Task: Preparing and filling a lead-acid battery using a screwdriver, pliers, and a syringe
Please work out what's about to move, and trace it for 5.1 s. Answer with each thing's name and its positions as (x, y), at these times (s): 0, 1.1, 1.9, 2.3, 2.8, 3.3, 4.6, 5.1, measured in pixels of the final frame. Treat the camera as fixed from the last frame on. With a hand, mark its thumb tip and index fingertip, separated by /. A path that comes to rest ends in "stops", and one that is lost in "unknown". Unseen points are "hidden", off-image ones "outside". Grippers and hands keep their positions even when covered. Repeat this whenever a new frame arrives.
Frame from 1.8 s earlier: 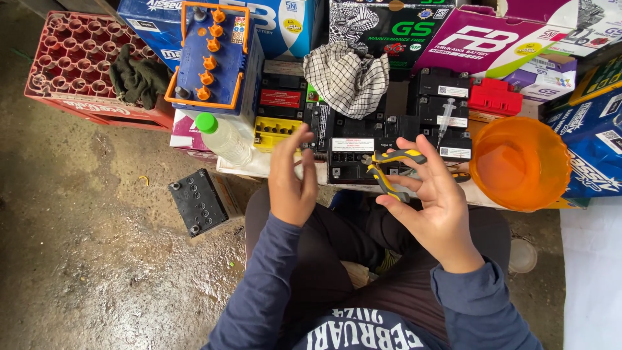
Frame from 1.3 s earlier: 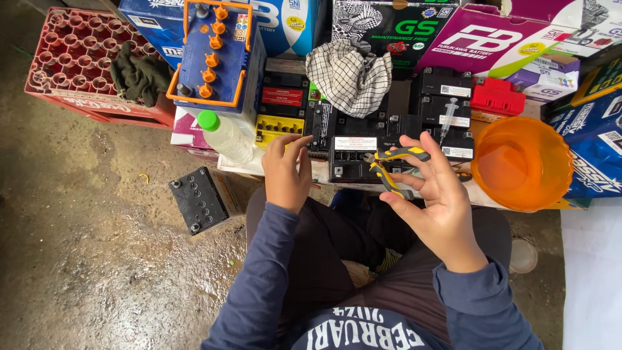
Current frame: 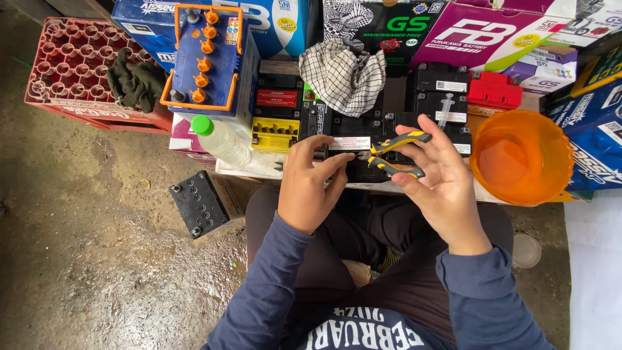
yellow and grey pliers: (389, 157) (387, 160) (391, 160) (390, 156) (395, 153) (394, 154) (415, 161) (402, 170)
left hand: (343, 171)/(350, 153) (344, 164)/(353, 156) (348, 161)/(355, 152) (352, 154)/(356, 150) (305, 136)/(309, 127) (312, 136)/(319, 111) (310, 140)/(319, 117) (357, 168)/(362, 151)
right hand: (395, 182)/(419, 119) (387, 181)/(420, 129) (399, 178)/(430, 137) (408, 172)/(431, 132) (412, 172)/(440, 131) (406, 174)/(437, 132) (423, 183)/(462, 137) (396, 200)/(437, 138)

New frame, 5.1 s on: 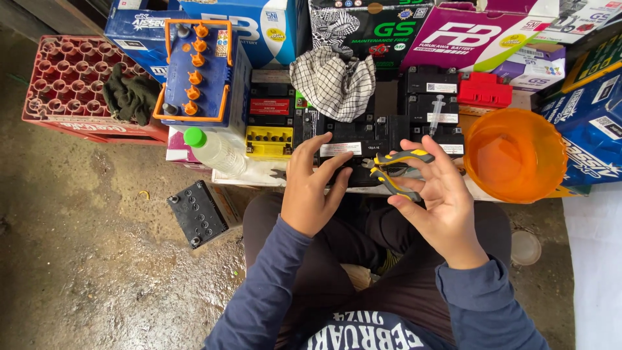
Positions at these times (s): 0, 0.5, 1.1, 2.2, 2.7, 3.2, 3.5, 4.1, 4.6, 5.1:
yellow and grey pliers: (392, 169) (384, 157) (390, 156) (391, 155) (389, 149) (384, 147) (385, 149) (388, 147) (389, 147) (396, 148)
left hand: (348, 169)/(352, 153) (346, 173)/(350, 154) (345, 173)/(353, 156) (345, 174)/(353, 157) (352, 158)/(354, 150) (306, 139)/(307, 125) (303, 144)/(301, 125) (311, 133)/(315, 114) (307, 132)/(316, 113) (294, 133)/(303, 105)
right hand: (387, 200)/(425, 137) (389, 186)/(403, 114) (397, 179)/(421, 119) (402, 173)/(423, 123) (412, 161)/(429, 117) (404, 162)/(428, 113) (401, 164)/(428, 116) (404, 162)/(431, 116) (405, 162)/(431, 117) (411, 163)/(440, 118)

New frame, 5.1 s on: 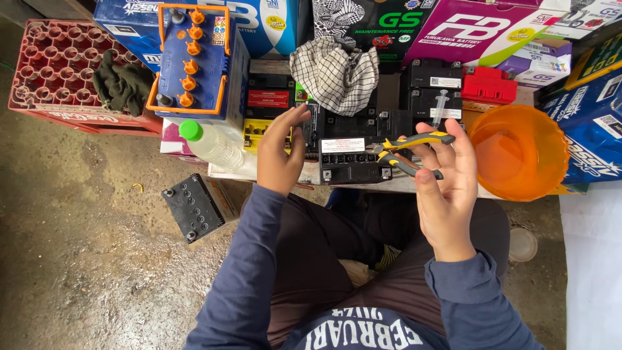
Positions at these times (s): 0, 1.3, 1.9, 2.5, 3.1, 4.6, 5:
yellow and grey pliers: (404, 153) (390, 153) (400, 162) (398, 171) (407, 168) (399, 147) (400, 147)
left hand: (296, 132)/(306, 104) (354, 176)/(365, 159) (354, 176)/(363, 160) (354, 177)/(365, 158) (357, 170)/(374, 156) (304, 132)/(310, 111) (305, 133)/(312, 110)
right hand: (421, 169)/(452, 121) (396, 184)/(402, 104) (396, 186)/(425, 126) (392, 199)/(427, 143) (406, 187)/(449, 145) (407, 165)/(446, 122) (408, 165)/(447, 122)

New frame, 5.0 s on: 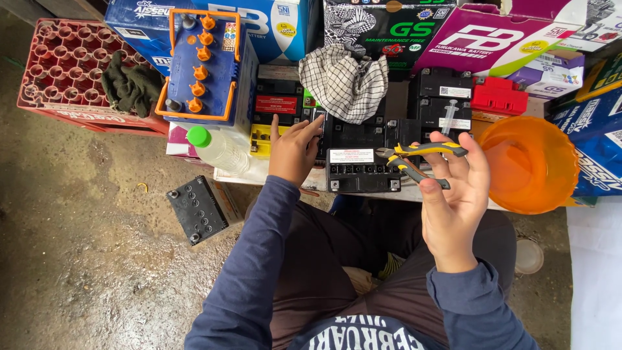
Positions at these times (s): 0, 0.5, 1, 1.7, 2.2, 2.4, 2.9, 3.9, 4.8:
yellow and grey pliers: (416, 159) (417, 159) (417, 160) (439, 178) (436, 170) (435, 170) (420, 174) (438, 185) (446, 178)
left hand: (315, 140)/(324, 116) (315, 140)/(321, 115) (308, 140)/(317, 111) (356, 171)/(368, 155) (388, 191)/(394, 173) (388, 191)/(394, 175) (387, 191)/(392, 173) (388, 187)/(395, 172) (390, 182)/(402, 168)
right hand: (424, 178)/(465, 136) (425, 178)/(466, 136) (425, 179)/(466, 137) (435, 201)/(491, 143) (437, 194)/(473, 127) (437, 190)/(465, 119) (413, 205)/(421, 131) (433, 206)/(478, 167) (469, 193)/(498, 159)

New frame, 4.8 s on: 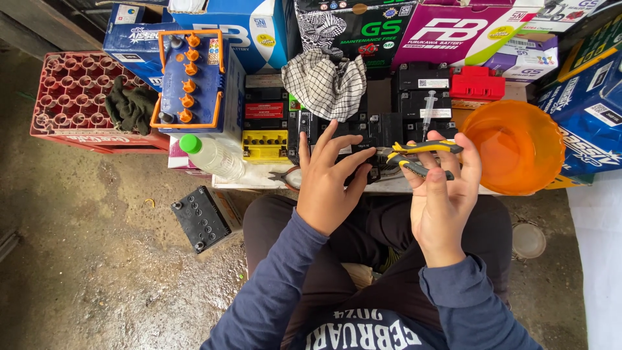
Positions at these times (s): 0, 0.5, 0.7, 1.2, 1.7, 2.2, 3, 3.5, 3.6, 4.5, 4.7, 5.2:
yellow and grey pliers: (414, 157) (398, 172) (398, 171) (406, 168) (402, 172) (404, 172) (376, 154) (376, 141) (376, 139) (421, 115) (408, 132) (416, 187)
left hand: (366, 166)/(374, 151) (358, 166)/(370, 156) (359, 167)/(371, 156) (357, 167)/(373, 155) (356, 167)/(372, 154) (357, 167)/(375, 156) (314, 145)/(319, 135) (297, 142)/(297, 119) (298, 144)/(297, 117) (294, 141)/(292, 118) (295, 137)/(293, 113) (273, 141)/(270, 112)
right hand: (435, 167)/(460, 135) (379, 195)/(423, 149) (377, 193)/(422, 150) (400, 183)/(446, 149) (383, 193)/(431, 153) (387, 193)/(436, 160) (378, 182)/(426, 138) (384, 170)/(430, 131) (383, 169)/(429, 130) (425, 147)/(463, 135) (403, 153)/(446, 143) (437, 180)/(442, 186)

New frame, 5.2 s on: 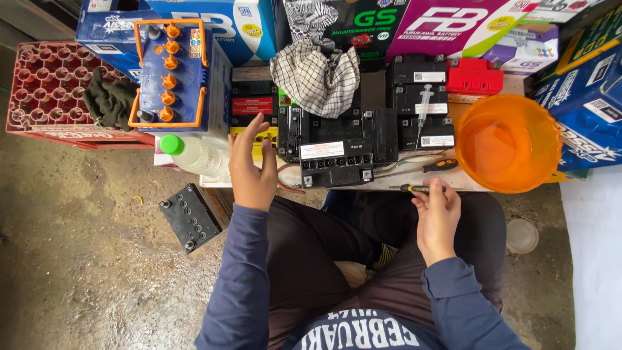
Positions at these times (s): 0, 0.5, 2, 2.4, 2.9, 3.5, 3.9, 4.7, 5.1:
clear plastic syringe: (424, 104) (424, 104) (424, 103) (439, 106) (407, 128) (387, 142) (388, 146) (380, 137) (376, 139)
left hand: (266, 142)/(262, 112) (279, 152)/(273, 124) (345, 190)/(311, 140) (343, 189)/(310, 141) (342, 188)/(311, 141) (345, 188)/(313, 139) (349, 190)/(319, 137) (367, 151)/(374, 131) (370, 155)/(370, 140)
right hand: (437, 179)/(441, 185) (438, 165)/(431, 183) (414, 118)/(436, 93) (422, 125)/(472, 59) (391, 148)/(419, 92) (383, 152)/(389, 109) (398, 146)/(389, 110) (387, 137)/(385, 125) (378, 140)/(377, 128)

